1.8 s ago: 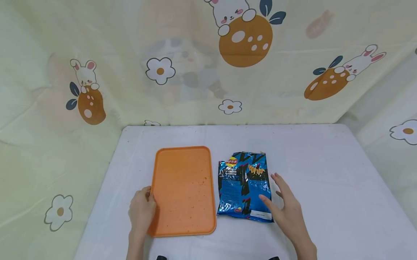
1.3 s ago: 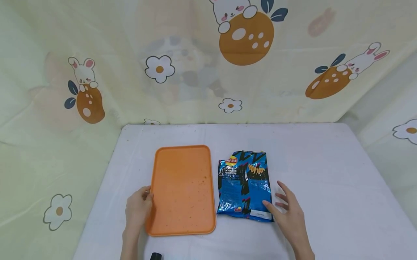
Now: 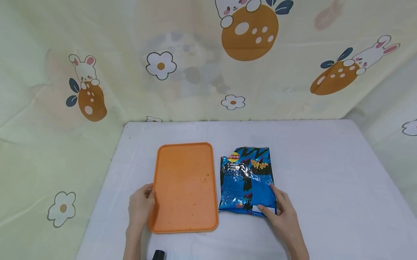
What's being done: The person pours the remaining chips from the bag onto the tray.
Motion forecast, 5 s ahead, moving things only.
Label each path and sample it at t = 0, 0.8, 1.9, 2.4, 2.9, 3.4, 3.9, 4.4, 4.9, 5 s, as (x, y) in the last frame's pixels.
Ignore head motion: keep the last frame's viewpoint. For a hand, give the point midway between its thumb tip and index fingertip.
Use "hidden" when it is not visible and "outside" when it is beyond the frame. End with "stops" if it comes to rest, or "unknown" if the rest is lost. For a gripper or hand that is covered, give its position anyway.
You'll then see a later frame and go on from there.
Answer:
blue chip bag: (248, 181) (252, 175) (221, 158) (210, 161) (206, 167) (199, 168) (197, 165) stops
right hand: (269, 191) (268, 190) (250, 179) (242, 177) (235, 176) (230, 174) (230, 172) (231, 168) stops

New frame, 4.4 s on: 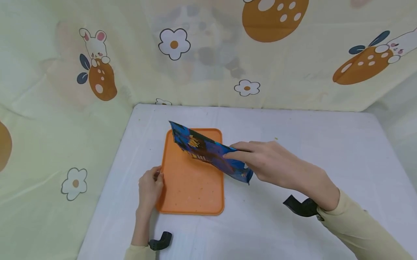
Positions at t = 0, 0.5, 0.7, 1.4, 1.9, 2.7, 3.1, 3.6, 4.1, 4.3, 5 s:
blue chip bag: (209, 151) (210, 148) (210, 150) (212, 153) (214, 152) (217, 152) (219, 154) (217, 156) (216, 154) (217, 152) (214, 155)
pile of yellow chip pieces: hidden hidden (183, 152) (191, 155) stops

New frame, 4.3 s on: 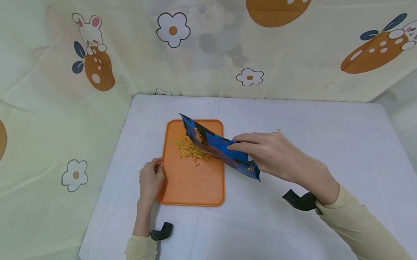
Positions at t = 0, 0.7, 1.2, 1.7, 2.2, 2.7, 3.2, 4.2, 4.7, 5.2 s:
blue chip bag: (218, 146) (215, 148) (220, 148) (221, 149) (222, 151) (220, 146) (218, 144) (250, 150) (282, 152) (308, 148)
right hand: (246, 149) (246, 149) (247, 145) (245, 145) (247, 145) (247, 145) (247, 142) (283, 156) (311, 167) (334, 167)

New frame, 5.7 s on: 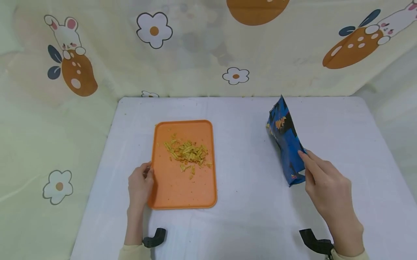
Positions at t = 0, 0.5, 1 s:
blue chip bag: (287, 142) (273, 138) (264, 152)
right hand: (307, 159) (277, 163) (253, 174)

